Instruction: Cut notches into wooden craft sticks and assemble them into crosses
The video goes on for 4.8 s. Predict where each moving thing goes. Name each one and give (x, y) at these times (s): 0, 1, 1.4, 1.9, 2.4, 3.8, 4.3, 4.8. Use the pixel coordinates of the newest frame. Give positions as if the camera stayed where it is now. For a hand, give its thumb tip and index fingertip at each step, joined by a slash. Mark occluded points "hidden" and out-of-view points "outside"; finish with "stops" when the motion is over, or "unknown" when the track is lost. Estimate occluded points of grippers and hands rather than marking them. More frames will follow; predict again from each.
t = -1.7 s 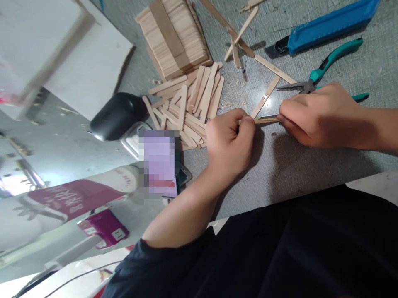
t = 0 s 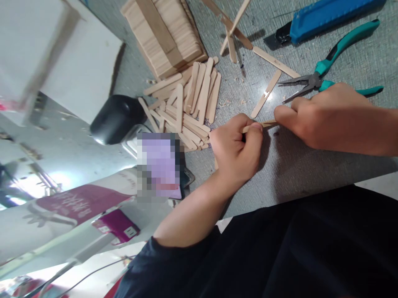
pink craft knife: hidden hidden hidden (286, 118) (288, 105) hidden hidden hidden
left hand: (256, 124)/(250, 144) (254, 126)/(250, 146) (255, 127)/(251, 148) (255, 126)/(247, 147) (249, 123)/(241, 146) (257, 126)/(249, 148) stops
right hand: (299, 110)/(291, 116) (304, 111)/(290, 117) (300, 114)/(281, 119) (297, 117)/(293, 120) (301, 109)/(298, 109) (300, 117)/(289, 122) (291, 118)/(288, 123) (302, 114)/(288, 120)

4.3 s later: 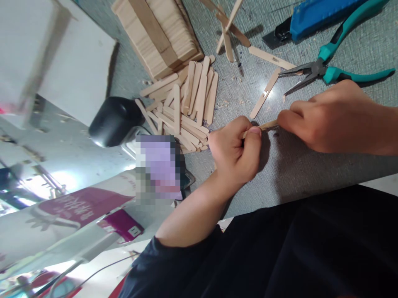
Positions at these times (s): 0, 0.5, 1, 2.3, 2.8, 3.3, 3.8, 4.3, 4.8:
wooden craft stick: (264, 127) (264, 128) (263, 127) (263, 128) (263, 128) (258, 124) (267, 119) stops
pink craft knife: hidden hidden hidden hidden hidden (285, 102) (283, 119) stops
left hand: (257, 126)/(247, 151) (258, 124)/(246, 151) (256, 126)/(247, 150) (254, 127)/(246, 151) (253, 126)/(246, 151) (252, 118)/(241, 147) (262, 128)/(250, 150) stops
right hand: (291, 118)/(289, 122) (303, 114)/(289, 120) (303, 113)/(291, 119) (301, 112)/(288, 114) (304, 113)/(287, 117) (295, 106)/(285, 102) (294, 122)/(284, 117) (298, 121)/(283, 112) (300, 121)/(281, 110)

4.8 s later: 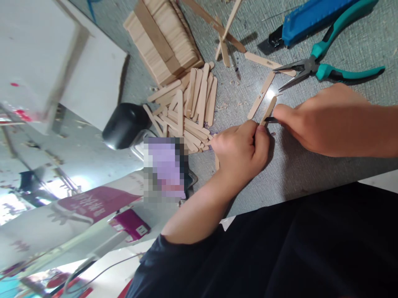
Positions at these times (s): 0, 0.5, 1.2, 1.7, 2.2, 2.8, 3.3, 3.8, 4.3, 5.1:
left hand: (261, 127)/(248, 149) (261, 128)/(253, 146) (259, 129)/(250, 148) (260, 129)/(251, 149) (261, 128)/(251, 148) (260, 129)/(255, 149) (262, 129)/(255, 149) (263, 128)/(257, 145) (262, 130)/(257, 146) (258, 124)/(249, 150)
right hand: (296, 120)/(279, 110) (297, 119)/(283, 110) (300, 115)/(289, 111) (302, 117)/(274, 104) (302, 115)/(287, 115) (298, 116)/(289, 115) (292, 115)/(295, 114) (291, 115)/(293, 116) (300, 111)/(296, 118) (295, 115)/(295, 117)

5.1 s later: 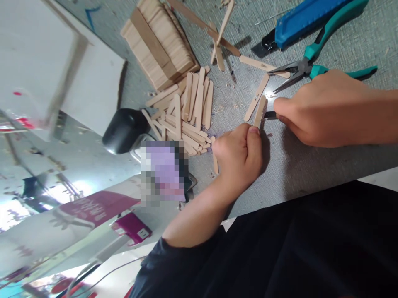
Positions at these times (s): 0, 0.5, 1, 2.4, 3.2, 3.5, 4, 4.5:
wooden craft stick: (259, 118) (256, 115) (261, 119) (268, 120) (265, 115) (255, 117) (253, 109) (255, 113)
pink craft knife: (280, 116) (278, 112) (297, 102) (294, 104) (294, 99) (292, 104) (279, 104) (281, 111)
left hand: (254, 126)/(246, 152) (250, 125)/(249, 151) (258, 133)/(262, 154) (266, 132)/(260, 153) (264, 128)/(255, 155) (254, 127)/(258, 151) (252, 128)/(264, 145) (260, 133)/(270, 140)
right hand: (291, 116)/(292, 119) (281, 113)/(287, 116) (269, 116)/(275, 120) (273, 115)/(277, 125) (278, 117)/(291, 123) (262, 113)/(287, 117) (271, 106)/(269, 106) (272, 118)/(269, 117)

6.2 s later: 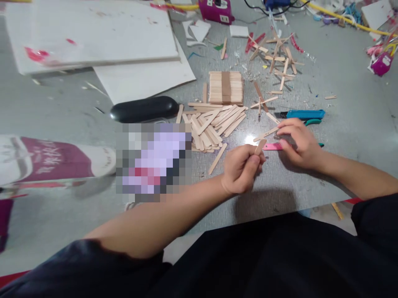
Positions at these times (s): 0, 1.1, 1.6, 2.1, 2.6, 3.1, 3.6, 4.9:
wooden craft stick: (259, 149) (255, 128) (246, 125) (250, 126) (256, 133) (255, 134) (256, 133) (263, 143)
blue utility knife: (301, 114) (284, 137) (307, 123) (289, 134) (282, 144) (281, 144) (281, 144) (290, 151)
left hand: (261, 154)/(264, 161) (259, 134)/(256, 149) (249, 132)/(250, 146) (253, 133)/(253, 148) (261, 139)/(255, 161) (260, 137)/(254, 161) (261, 139)/(254, 162) (264, 152)/(249, 169)
right hand: (281, 140)/(275, 136) (284, 149)/(274, 139) (292, 151)/(302, 115) (288, 156)/(290, 121) (282, 157)/(274, 133) (283, 155)/(275, 131) (285, 155)/(275, 132) (284, 162)/(288, 156)

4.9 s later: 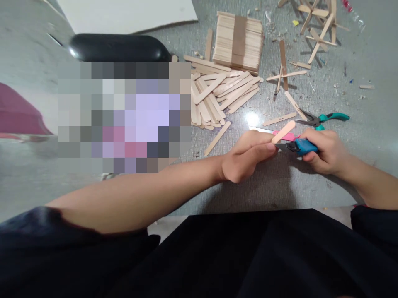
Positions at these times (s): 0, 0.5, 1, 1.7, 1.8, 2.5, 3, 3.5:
wooden craft stick: (280, 134) (288, 149) (290, 153) (282, 140) (283, 141) (289, 150) (289, 150) (291, 153)
blue utility knife: (305, 147) (305, 151) (305, 156) (304, 149) (305, 149) (307, 152) stops
left hand: (282, 147)/(256, 161) (287, 165)/(265, 172) (292, 171)/(275, 178) (281, 157)/(258, 170) (283, 158)/(257, 169) (292, 170)/(262, 176) (296, 168)/(262, 176) (299, 173)/(261, 177)

